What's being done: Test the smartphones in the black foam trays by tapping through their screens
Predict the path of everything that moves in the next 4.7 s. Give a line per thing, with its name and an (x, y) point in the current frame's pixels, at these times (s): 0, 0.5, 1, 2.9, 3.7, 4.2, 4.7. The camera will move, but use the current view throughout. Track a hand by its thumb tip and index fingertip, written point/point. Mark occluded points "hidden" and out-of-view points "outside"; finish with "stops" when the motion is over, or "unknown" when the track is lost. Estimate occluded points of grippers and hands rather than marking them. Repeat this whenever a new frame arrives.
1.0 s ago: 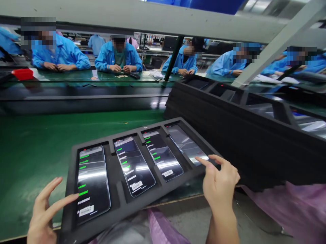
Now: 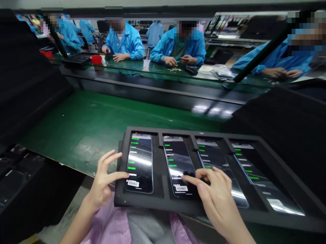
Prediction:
left hand: (106, 194)/(129, 177) (120, 191)/(133, 173) (118, 190)/(132, 173) unknown
right hand: (201, 184)/(183, 177) (200, 185)/(184, 179) (202, 185)/(184, 176) (298, 181)/(266, 174) (312, 190)/(271, 177) (294, 187)/(258, 178) (240, 178)/(219, 177)

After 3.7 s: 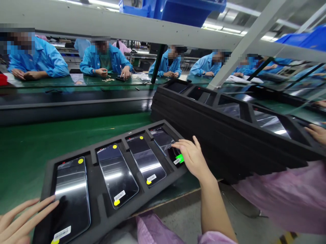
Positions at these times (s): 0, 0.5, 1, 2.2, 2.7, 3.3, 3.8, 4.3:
right hand: (181, 147)/(170, 147) (174, 150)/(164, 152) (151, 160)/(144, 166) (121, 176)/(112, 180) (141, 144)/(137, 139) (176, 143)/(172, 142) (129, 184)/(119, 179) (123, 184)/(116, 184)

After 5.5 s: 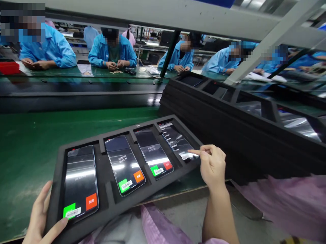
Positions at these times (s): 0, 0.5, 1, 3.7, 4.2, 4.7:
right hand: (201, 152)/(186, 151) (197, 158)/(183, 158) (162, 173)/(149, 175) (199, 160)/(186, 158) (197, 161)/(184, 159) (165, 171)/(153, 170)

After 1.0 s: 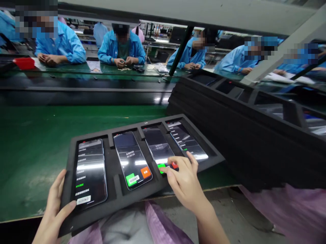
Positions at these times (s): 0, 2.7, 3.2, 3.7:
right hand: (170, 171)/(157, 172) (209, 161)/(194, 158) (208, 162)/(192, 159) (173, 169)/(160, 167)

